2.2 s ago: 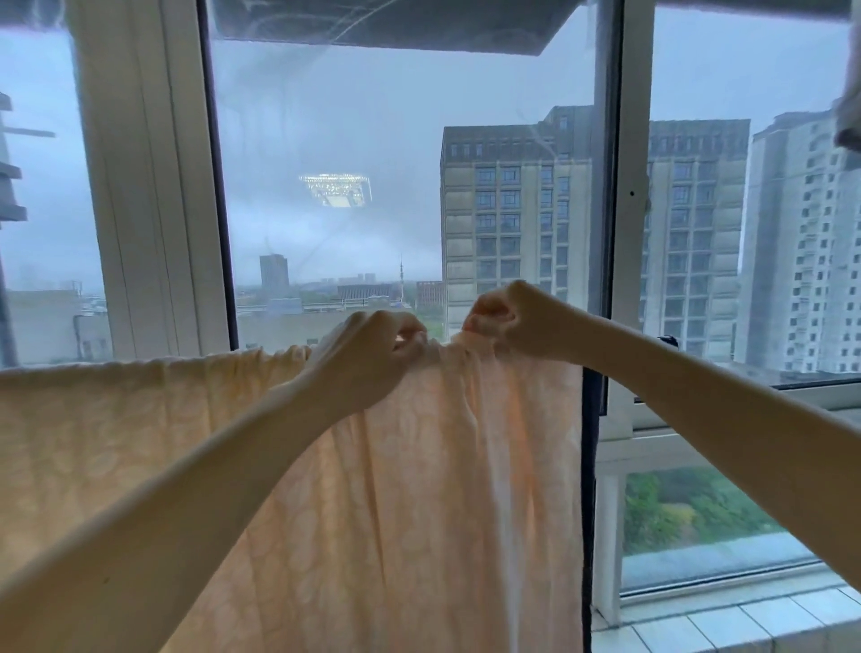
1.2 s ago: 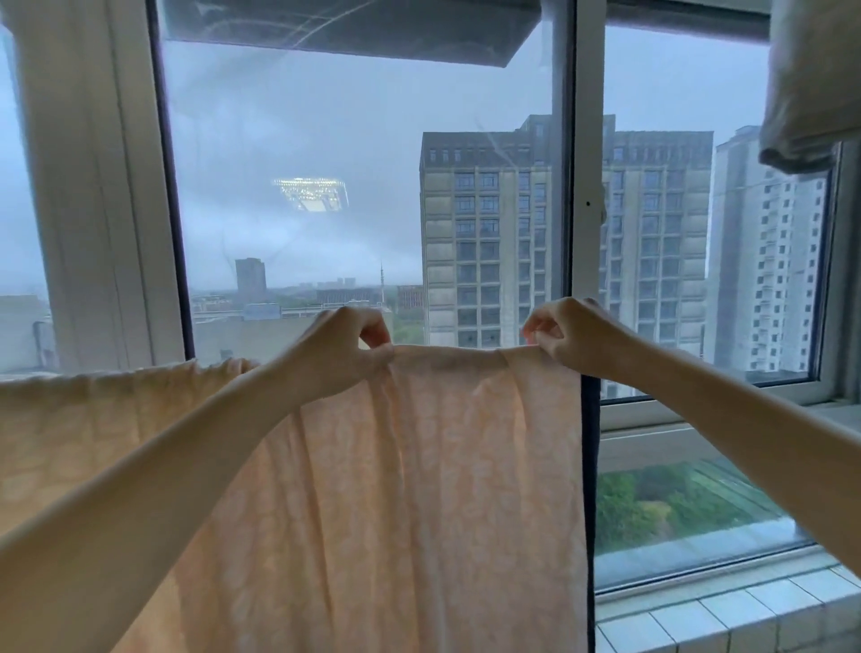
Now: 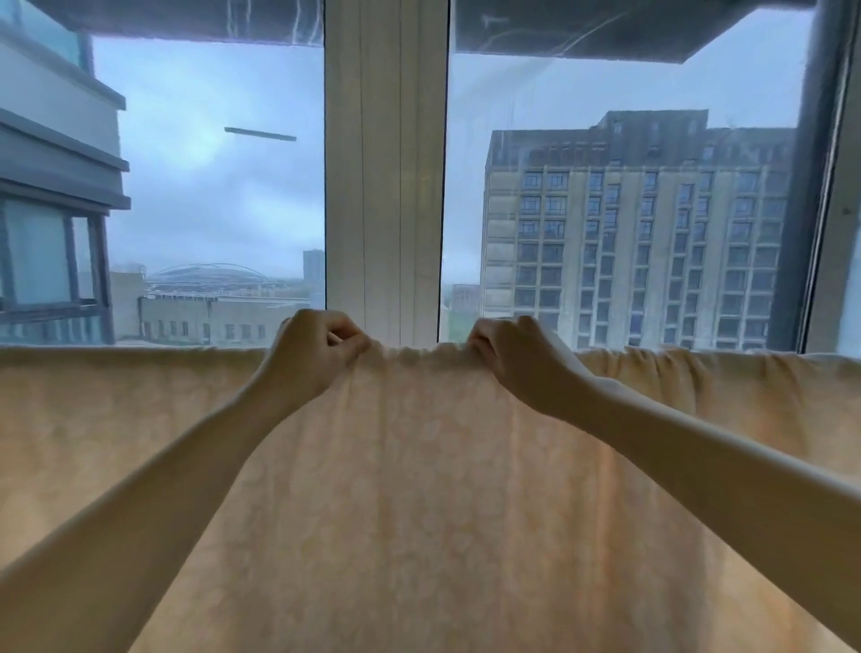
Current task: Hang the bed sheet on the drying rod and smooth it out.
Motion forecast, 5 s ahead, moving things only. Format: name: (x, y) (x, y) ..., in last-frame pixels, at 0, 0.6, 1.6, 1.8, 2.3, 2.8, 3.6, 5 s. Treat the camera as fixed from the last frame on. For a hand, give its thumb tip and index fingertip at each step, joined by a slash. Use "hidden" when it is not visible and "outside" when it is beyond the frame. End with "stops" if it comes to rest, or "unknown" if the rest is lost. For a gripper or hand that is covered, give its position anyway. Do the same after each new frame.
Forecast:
peach bed sheet with dark trim: (430, 501) (371, 492) (149, 472) (110, 479) (68, 474) (46, 481) outside outside
left hand: (368, 335)/(368, 340) (295, 356)/(295, 351) (110, 309)/(111, 319) (59, 352)/(66, 352) (9, 345)/(20, 346) (33, 317)/(44, 323) outside outside
right hand: (473, 333)/(476, 345) (383, 343)/(390, 349) (182, 309)/(192, 335) (144, 335)/(156, 346) (74, 337)/(75, 341) (81, 327)/(91, 337) outside outside

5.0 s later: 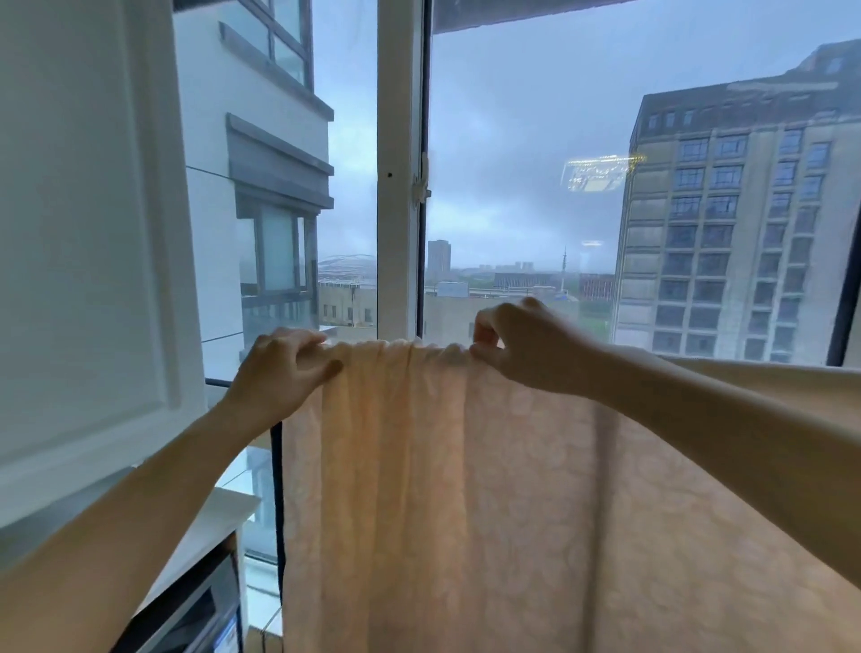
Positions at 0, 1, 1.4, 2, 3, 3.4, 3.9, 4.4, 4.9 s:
peach bed sheet with dark trim: (565, 505) (464, 503) (412, 469) (331, 484) (410, 500) (384, 498) (404, 529) (423, 532) (436, 526)
left hand: (343, 359)/(325, 340) (352, 383)/(336, 366) (249, 288)/(241, 287) (140, 379)/(132, 394) (263, 356)/(278, 360) (214, 352)/(204, 360) (264, 410)/(268, 411) (258, 379)/(256, 387) (263, 369)/(272, 369)
right hand: (472, 341)/(488, 350) (403, 335)/(409, 341) (369, 315)/(370, 319) (284, 324)/(300, 331) (317, 334)/(317, 338) (314, 311)/(315, 319) (313, 332)/(317, 340) (329, 329)/(326, 335) (361, 329)/(363, 331)

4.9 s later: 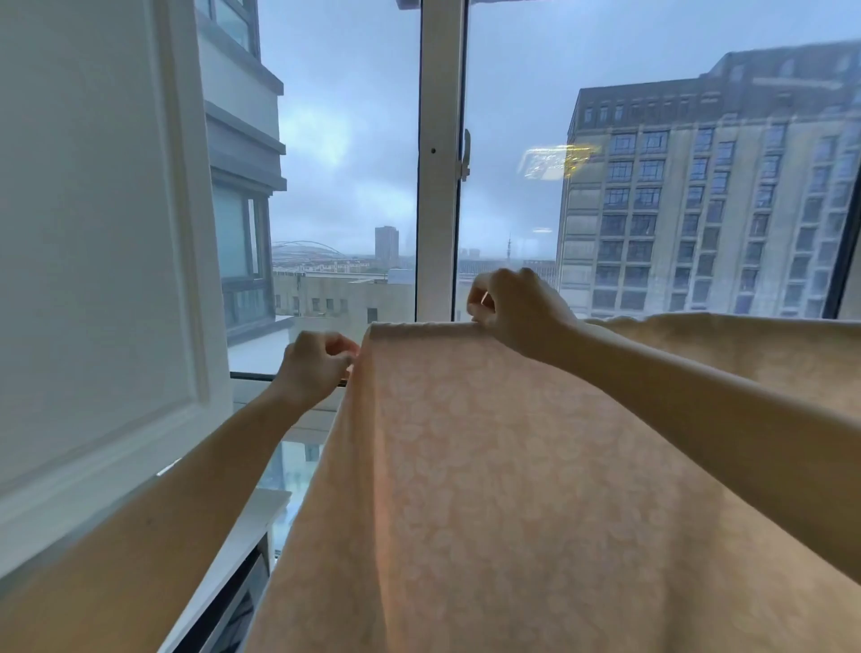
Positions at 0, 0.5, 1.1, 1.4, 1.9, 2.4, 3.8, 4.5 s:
peach bed sheet with dark trim: (572, 491) (623, 492) (665, 469) (691, 464) (707, 465) (737, 446) (832, 459) (816, 460)
left hand: (352, 351)/(358, 351) (427, 320)/(428, 316) (512, 315)/(502, 323) (535, 320)/(512, 333) (554, 315)/(533, 324) (690, 329)/(670, 316) (770, 319)/(744, 317) (757, 318)/(732, 312)
right hand: (472, 305)/(472, 308) (558, 312)/(558, 318) (582, 306)/(589, 319) (633, 314)/(629, 316) (673, 298)/(670, 302) (703, 300)/(702, 308) (842, 305)/(850, 333) outside

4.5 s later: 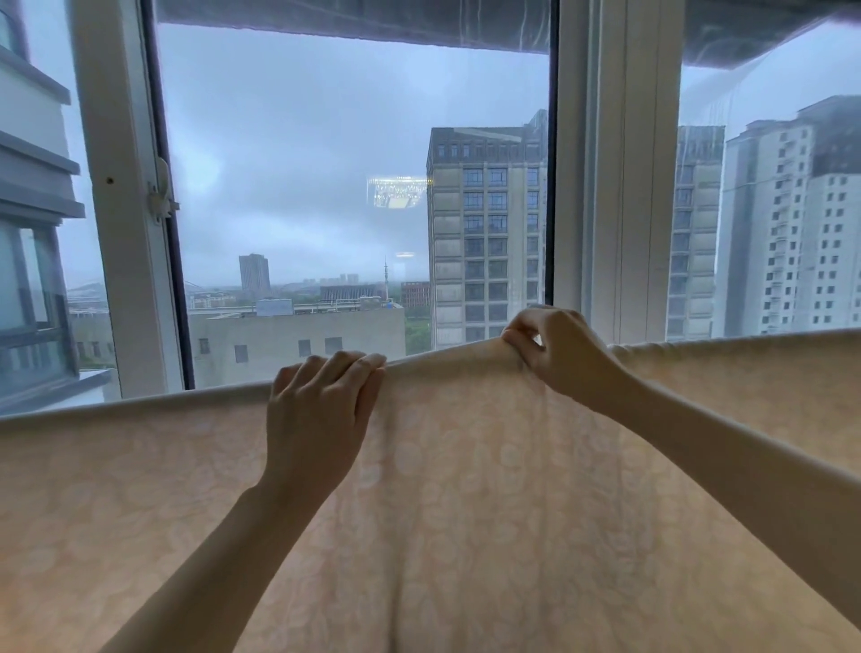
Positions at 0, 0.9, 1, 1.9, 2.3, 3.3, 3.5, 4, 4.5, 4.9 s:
peach bed sheet with dark trim: (444, 509) (533, 480) (556, 476) (594, 485) (603, 493) (616, 493) (632, 491) (654, 491) (712, 480) (780, 476)
left hand: (375, 369)/(374, 360) (468, 347)/(455, 370) (464, 346)/(450, 372) (496, 319)/(477, 348) (516, 329)/(511, 344) (585, 340)/(571, 349) (599, 342)/(580, 342) (652, 343)/(623, 347) (709, 340)/(672, 349) (694, 345)/(663, 350)
right hand: (503, 336)/(503, 338) (565, 348)/(564, 359) (580, 354)/(576, 353) (589, 307)/(583, 306) (609, 337)/(612, 336) (657, 331)/(652, 331) (687, 316)/(680, 315) (698, 344)/(703, 338) (706, 327)/(706, 327) (780, 342)/(771, 334)

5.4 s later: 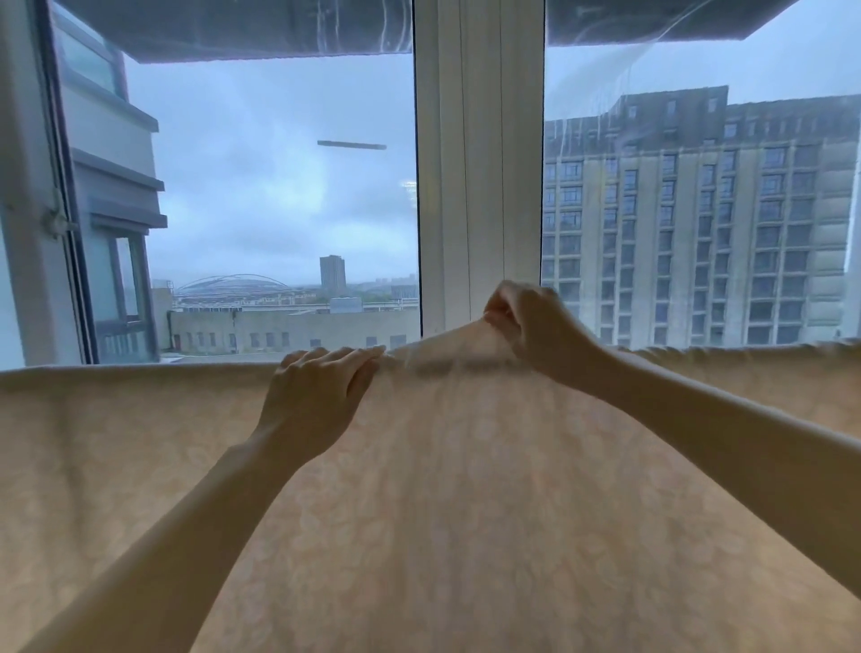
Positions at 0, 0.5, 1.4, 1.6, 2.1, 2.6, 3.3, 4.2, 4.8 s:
peach bed sheet with dark trim: (430, 504) (454, 502) (491, 486) (517, 486) (607, 495) (604, 499) (602, 485) (626, 493) (684, 487)
left hand: (375, 358)/(381, 351) (473, 374)/(474, 346) (524, 367)/(520, 342) (553, 367)/(550, 344) (548, 364)/(540, 343) (551, 365)/(544, 343) (620, 370)/(607, 346) (630, 373)/(624, 349) (673, 353)/(656, 346)
right hand: (489, 316)/(487, 320) (508, 340)/(508, 338) (575, 329)/(573, 334) (583, 333)/(581, 338) (631, 355)/(632, 349) (629, 327)/(625, 328) (651, 328)/(656, 327) (710, 318)/(704, 323) (752, 341)/(743, 340)

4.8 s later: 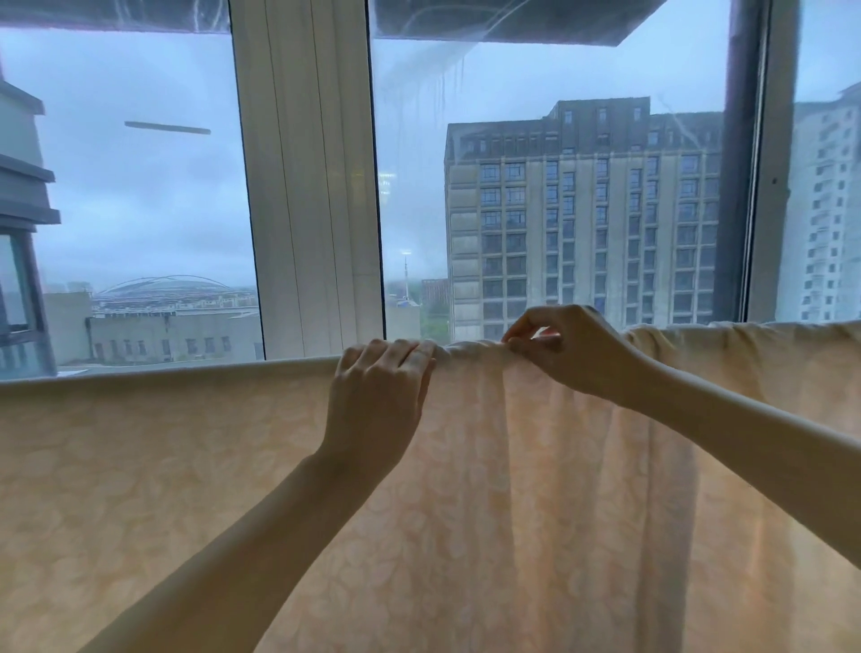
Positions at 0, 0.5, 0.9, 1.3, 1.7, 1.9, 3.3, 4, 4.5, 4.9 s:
peach bed sheet with dark trim: (430, 501) (507, 491) (526, 491) (549, 488) (554, 491) (556, 487) (557, 482) (613, 468) (660, 473) (655, 466)
left hand: (428, 356)/(423, 348) (463, 356)/(449, 347) (495, 361)/(486, 342) (497, 355)/(477, 341) (513, 353)/(490, 340) (545, 351)/(522, 337) (580, 346)/(560, 333) (643, 337)/(616, 331) (667, 330)/(628, 333) (661, 330)/(623, 332)
right hand: (509, 340)/(503, 339) (547, 304)/(543, 314) (562, 313)/(555, 318) (578, 328)/(572, 331) (637, 289)/(631, 292) (639, 299)/(632, 299) (717, 289)/(710, 293) (741, 319)/(724, 323) (741, 297)/(731, 308) (817, 306)/(804, 308)

